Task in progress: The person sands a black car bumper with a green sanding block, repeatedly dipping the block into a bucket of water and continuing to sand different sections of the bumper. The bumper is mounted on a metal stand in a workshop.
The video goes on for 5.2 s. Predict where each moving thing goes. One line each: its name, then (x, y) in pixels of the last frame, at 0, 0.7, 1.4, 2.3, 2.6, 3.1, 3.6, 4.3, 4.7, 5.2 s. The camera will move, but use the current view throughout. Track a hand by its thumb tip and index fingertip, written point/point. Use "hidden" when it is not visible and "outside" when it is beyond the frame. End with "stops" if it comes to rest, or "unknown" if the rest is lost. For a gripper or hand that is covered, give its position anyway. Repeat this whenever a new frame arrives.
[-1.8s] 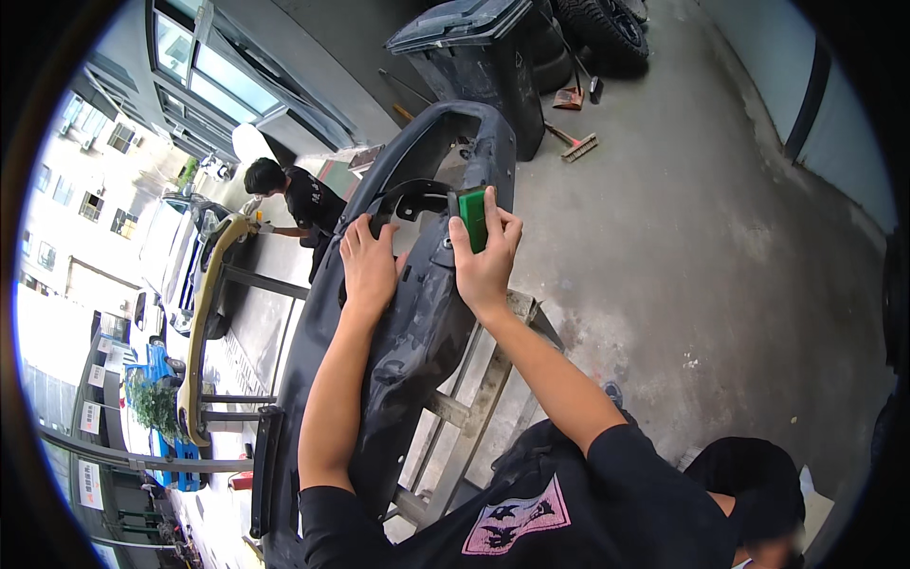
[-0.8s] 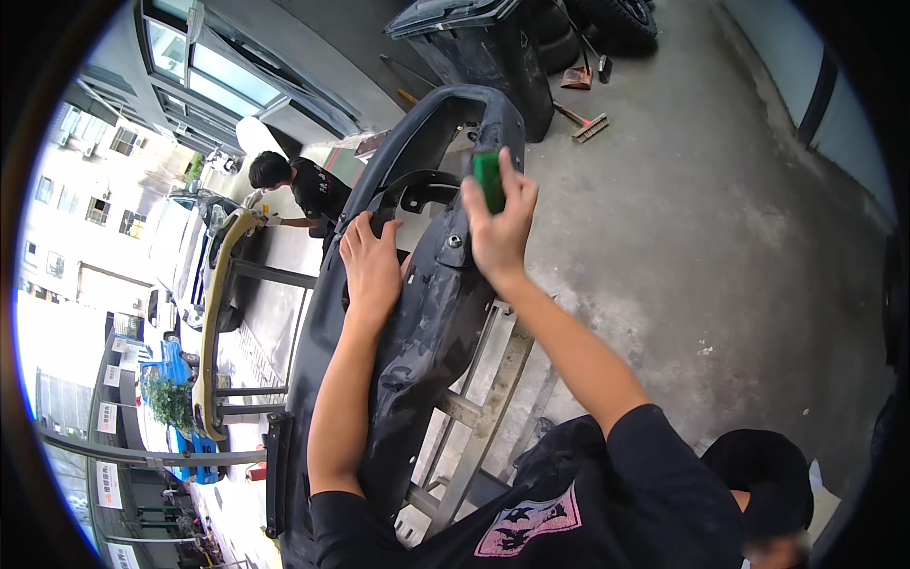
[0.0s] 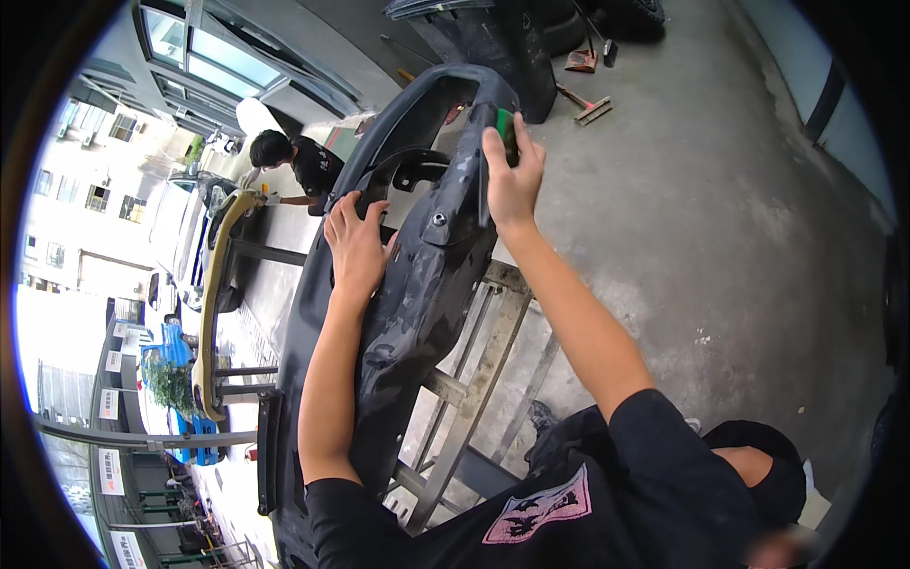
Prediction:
green sanding block with sandpaper: (505, 137) (478, 167) (463, 186) (471, 169) (482, 144) (474, 156) (470, 180) (484, 136) (453, 188) (450, 204)
right hand: (488, 133)/(519, 119) (450, 177)/(493, 146) (448, 170)/(493, 141) (446, 181)/(488, 139) (451, 164)/(494, 127) (454, 163)/(493, 130) (449, 177)/(489, 141) (457, 147)/(500, 117) (437, 188)/(476, 142) (436, 193)/(476, 146)

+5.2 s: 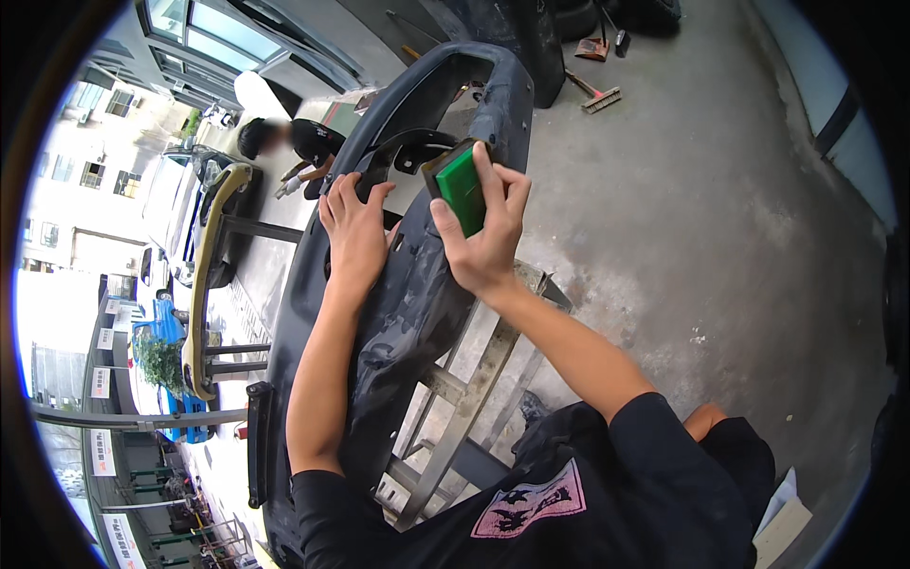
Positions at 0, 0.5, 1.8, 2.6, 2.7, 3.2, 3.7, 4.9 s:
green sanding block with sandpaper: (459, 191) (458, 192) (496, 138) (516, 107) (514, 125) (486, 192) (513, 123) (497, 179)
left hand: (390, 223)/(387, 186) (396, 218)/(389, 183) (390, 221)/(390, 183) (394, 218)/(392, 180) (401, 216)/(395, 178) (404, 215)/(393, 178) (412, 206)/(396, 176) (406, 199)/(397, 174)
right hand: (445, 178)/(492, 129) (448, 167)/(488, 124) (468, 142)/(515, 111) (484, 112)/(524, 94) (488, 119)/(529, 97) (462, 183)/(509, 143) (484, 127)/(521, 104) (468, 170)/(507, 121)

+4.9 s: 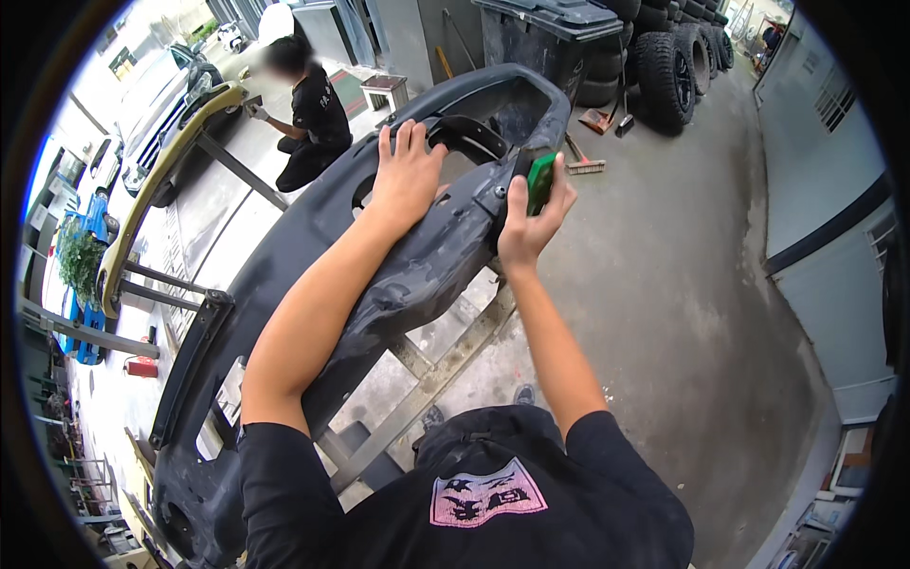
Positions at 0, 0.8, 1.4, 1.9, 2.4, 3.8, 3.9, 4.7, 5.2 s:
green sanding block with sandpaper: (539, 184) (577, 129) (574, 139) (538, 169) (531, 174) (532, 168) (548, 156) stops
right hand: (521, 166)/(566, 144) (553, 127)/(583, 127) (549, 136)/(582, 136) (520, 156)/(567, 135) (519, 160)/(569, 137) (519, 159)/(563, 139) (531, 147)/(572, 132) stops

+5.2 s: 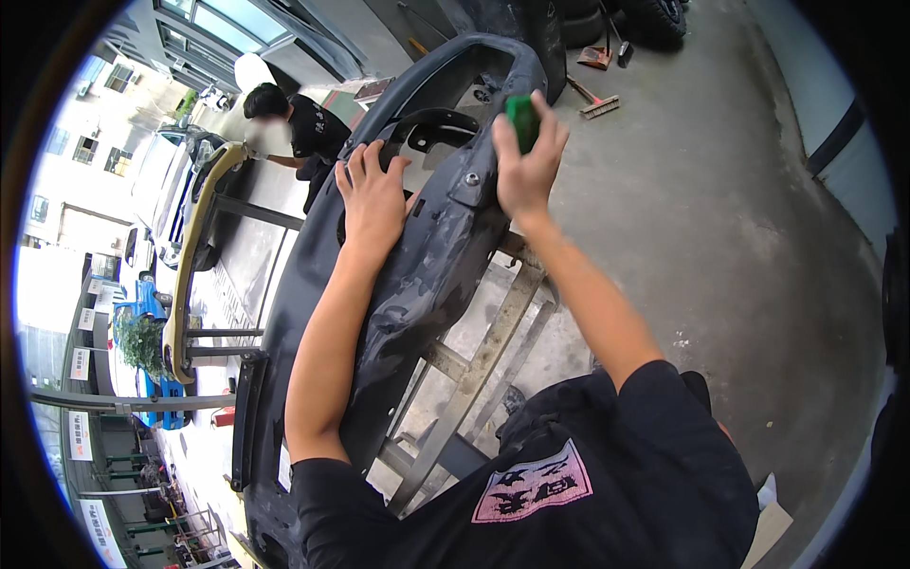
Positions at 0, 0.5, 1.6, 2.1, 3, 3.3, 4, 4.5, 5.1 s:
green sanding block with sandpaper: (522, 124) (497, 158) (525, 94) (488, 146) (607, 207) (627, 194) (555, 195) (498, 188) (489, 191)
left hand: (409, 190)/(404, 158) (409, 191)/(405, 159) (410, 187)/(407, 156) (410, 192)/(399, 168) (611, 199)/(590, 227) (623, 207)/(600, 231) (554, 168)/(546, 247) (503, 158)/(485, 216) (502, 154)/(480, 212)
right hand: (494, 124)/(535, 97) (474, 156)/(520, 119) (490, 111)/(532, 83) (477, 171)/(489, 102) (629, 197)/(581, 180) (607, 167)/(603, 179) (513, 133)/(503, 139) (463, 150)/(425, 178) (456, 150)/(422, 181)

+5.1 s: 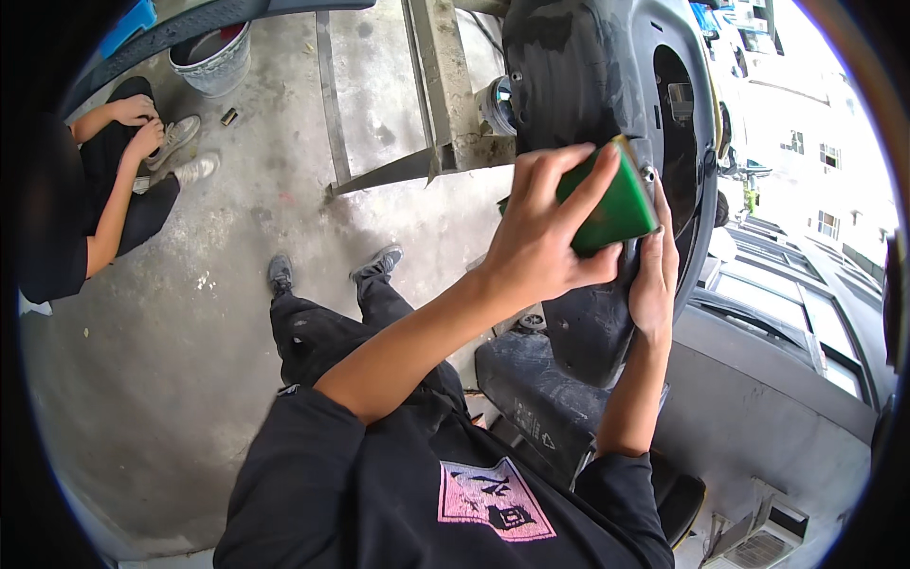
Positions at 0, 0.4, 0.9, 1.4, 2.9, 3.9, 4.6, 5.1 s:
green sanding block with sandpaper: (600, 199) (571, 254) (583, 262) (575, 258) (596, 200) (585, 224) (582, 202) (579, 244)
left hand: (602, 257)/(607, 163) (592, 280)/(595, 189) (602, 280)/(598, 186) (591, 282)/(583, 191) (596, 252)/(598, 159) (594, 267)/(599, 178) (589, 260)/(587, 169) (592, 256)/(596, 167)

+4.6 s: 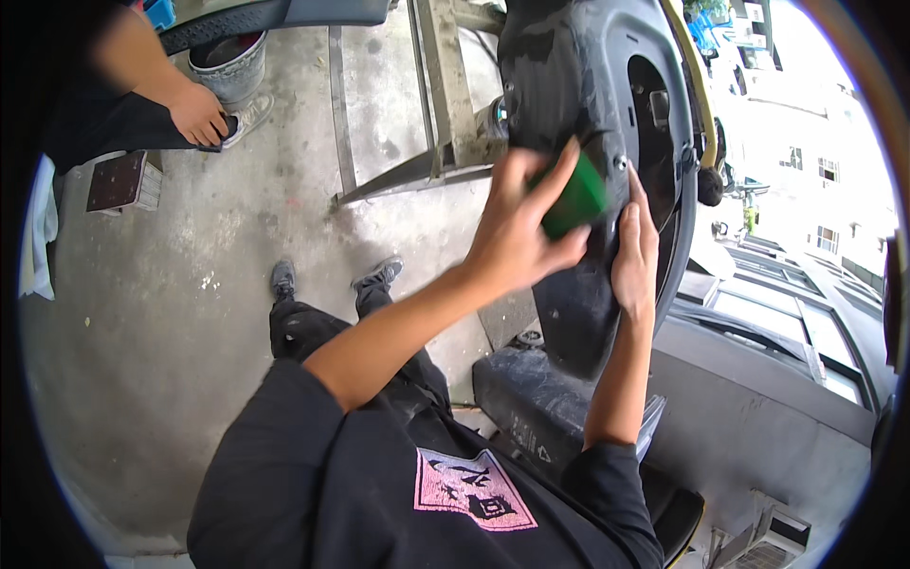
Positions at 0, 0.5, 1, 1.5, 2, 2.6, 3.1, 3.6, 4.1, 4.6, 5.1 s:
green sanding block with sandpaper: (566, 192) (564, 230) (563, 238) (549, 224) (545, 160) (254, 217) (229, 220) (194, 97) (195, 64) (194, 73) (204, 100)
left hand: (574, 246)/(569, 162) (577, 243)/(576, 160) (578, 247)/(566, 166) (559, 232)/(547, 156) (555, 190)/(541, 110) (264, 197)/(242, 166) (236, 197)/(225, 180) (206, 78)/(199, 70) (205, 47)/(207, 47) (202, 63)/(204, 67) (209, 103)/(207, 96)
right hand: (634, 203)/(626, 166) (635, 202)/(628, 165) (630, 207)/(627, 167) (610, 203)/(611, 162) (609, 204)/(610, 164) (520, 252)/(559, 226) (363, 347)/(363, 356) (335, 222)/(330, 231) (276, 229)/(272, 238) (231, 272)/(229, 280) (257, 216)/(265, 231)

